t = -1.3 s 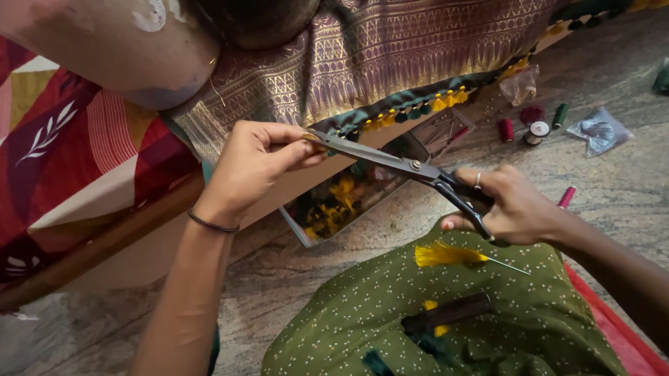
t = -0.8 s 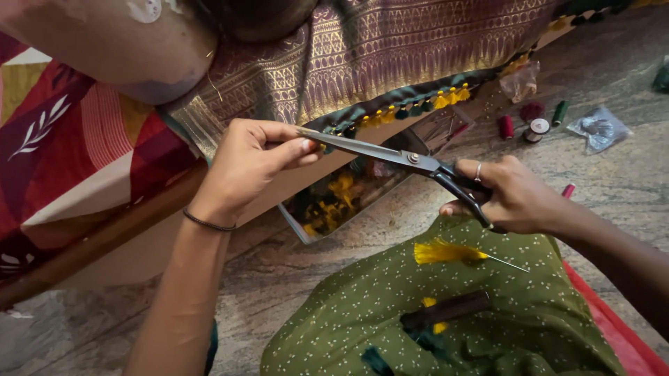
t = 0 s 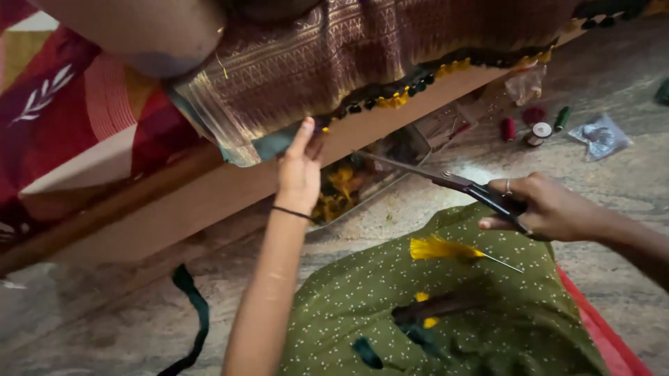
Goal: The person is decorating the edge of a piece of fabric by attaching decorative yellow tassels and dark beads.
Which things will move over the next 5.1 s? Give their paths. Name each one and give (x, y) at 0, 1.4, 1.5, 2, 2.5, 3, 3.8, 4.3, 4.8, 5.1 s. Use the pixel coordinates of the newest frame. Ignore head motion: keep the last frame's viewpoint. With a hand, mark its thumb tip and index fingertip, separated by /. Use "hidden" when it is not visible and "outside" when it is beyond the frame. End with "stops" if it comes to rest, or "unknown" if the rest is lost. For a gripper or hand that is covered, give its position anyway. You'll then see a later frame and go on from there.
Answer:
black-handled metal scissors: (450, 180) (455, 128) (455, 125) (451, 128) (456, 131) (459, 135) (449, 135) (456, 141) (444, 141) (441, 139)
maroon and gold saree with tassels: (364, 52) (366, 66) (365, 66) (357, 62) (356, 63) (354, 64) (357, 61) (355, 63) (357, 62) (359, 59)
left hand: (307, 126)/(313, 121) (328, 152)/(337, 149) (328, 152)/(337, 148) (324, 150)/(334, 148) stops

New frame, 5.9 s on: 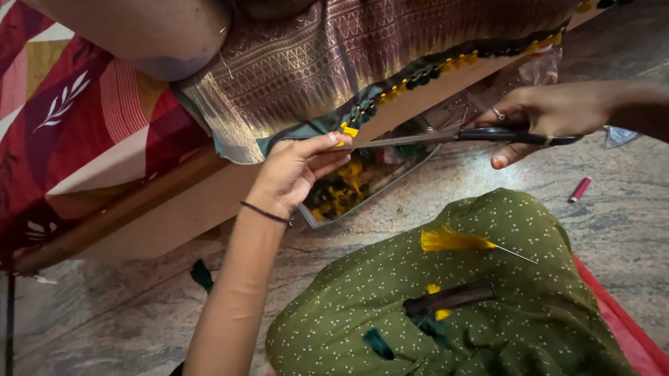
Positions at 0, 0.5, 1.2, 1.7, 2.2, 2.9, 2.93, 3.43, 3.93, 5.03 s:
black-handled metal scissors: (452, 136) (466, 138) (455, 132) (467, 133) (454, 128) (453, 130) (453, 130) (464, 130) (469, 137) hidden
left hand: (331, 137)/(342, 137) (329, 136)/(339, 132) (329, 137)/(339, 132) (330, 136)/(339, 133) (331, 138)/(341, 136) (329, 139)/(338, 140) (328, 139)/(338, 140) (329, 138)/(338, 139) (334, 142)/(341, 140) (332, 149)/(341, 157)
right hand: (498, 167)/(479, 133) (516, 167)/(498, 132) (503, 162)/(494, 134) (521, 162)/(498, 127) (501, 154)/(510, 138) (504, 160)/(496, 136) (503, 161)/(494, 133) (519, 151)/(508, 126) (515, 163)/(521, 151) outside/(482, 362)

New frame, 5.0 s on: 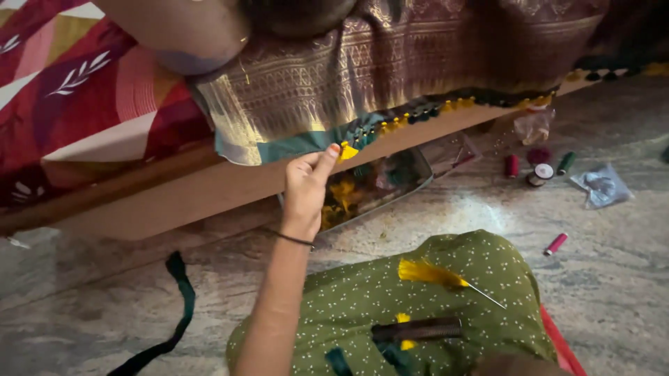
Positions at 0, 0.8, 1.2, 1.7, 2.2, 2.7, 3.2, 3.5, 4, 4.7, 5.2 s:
black-handled metal scissors: hidden hidden hidden hidden hidden (448, 229) (448, 162) (452, 157) (447, 154) (445, 161) (439, 160)
maroon and gold saree with tassels: (387, 68) (357, 66) (364, 57) (373, 57) (355, 69) (359, 73) (349, 75) (350, 74) (355, 74) (362, 70) (368, 62)
left hand: (335, 150)/(343, 159) (314, 165)/(315, 155) (300, 165)/(299, 151) (328, 168)/(331, 160) (323, 136)/(322, 138) (307, 142)/(309, 143) (298, 143)/(297, 135) (299, 145)/(299, 138) (303, 144)/(304, 140) (306, 145)/(302, 144) (308, 146)/(303, 146)
right hand: outside/(444, 374) (314, 149)/(308, 157) (329, 155)/(321, 163) (363, 228)/(369, 240) outside (467, 260)/(477, 254) (493, 198)/(497, 177) (491, 192)/(486, 170) (491, 190)/(502, 171) (489, 194)/(489, 170) (481, 188)/(489, 160)

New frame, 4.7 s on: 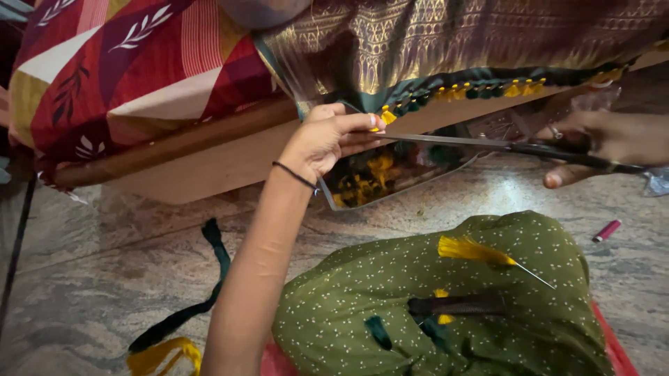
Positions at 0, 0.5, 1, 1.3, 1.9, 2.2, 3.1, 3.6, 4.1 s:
black-handled metal scissors: (504, 146) (498, 145) (494, 159) (502, 150) (525, 207) hidden hidden hidden hidden
maroon and gold saree with tassels: (437, 42) (443, 34) (440, 33) (440, 34) (444, 27) (440, 44) (423, 46) (425, 36) (433, 30)
left hand: (373, 120)/(366, 119) (373, 121)/(366, 121) (373, 119)/(379, 120) (373, 120)/(381, 122) (385, 152)/(380, 146) (365, 128)/(371, 135) (386, 136)/(367, 146) (378, 139)/(359, 123) (400, 116)/(413, 113)
right hand: (555, 182)/(553, 158) (546, 176)/(554, 147) (549, 196)/(544, 172) (545, 188)/(547, 164) (541, 242)/(547, 230) outside/(503, 363) (413, 132)/(410, 126) (395, 116)/(385, 134) (413, 133)/(409, 136)

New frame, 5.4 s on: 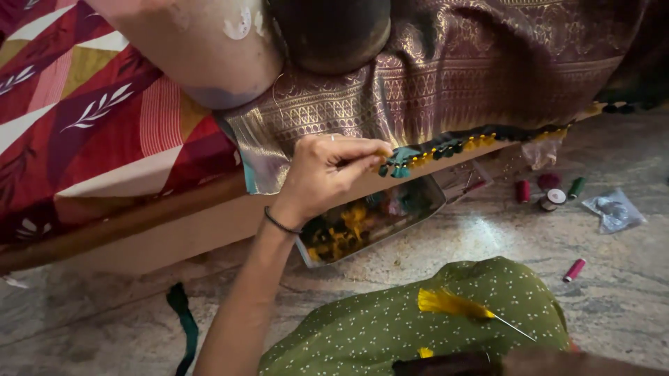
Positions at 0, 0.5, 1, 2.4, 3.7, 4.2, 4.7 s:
black-handled metal scissors: hidden (475, 197) (445, 186) (440, 189) (437, 186) (444, 182) (444, 178)
maroon and gold saree with tassels: (418, 94) (417, 92) (409, 100) (411, 102) (406, 101) stops
left hand: (376, 158)/(387, 144) (356, 144)/(358, 138) (345, 149)/(349, 140) (343, 174)/(348, 162) (335, 180)/(340, 168) (338, 177)/(341, 169) (343, 178)/(345, 167)
right hand: (491, 373)/(499, 365) (493, 266)/(511, 240) (462, 246)/(478, 221) (468, 249)/(479, 222) (472, 243)/(479, 216) (482, 230)/(483, 209) (485, 233)/(501, 209)

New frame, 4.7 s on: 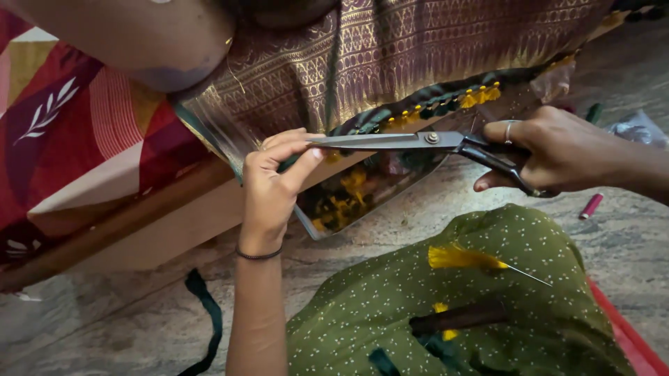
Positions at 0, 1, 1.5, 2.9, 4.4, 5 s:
black-handled metal scissors: (432, 139) (436, 139) (441, 131) hidden outside outside
maroon and gold saree with tassels: (378, 57) (380, 59) (380, 58) (384, 54) (366, 66) (389, 52)
left hand: (318, 154)/(319, 141) (321, 156)/(323, 146) (320, 156)/(323, 148) (361, 181)/(365, 178) (342, 131)/(355, 135) (345, 140)/(350, 137)
right hand: (480, 194)/(497, 166) (490, 185)/(500, 160) (499, 188)/(505, 156) (526, 320)/(514, 311) (625, 41)/(604, 34) (624, 14)/(606, 17)

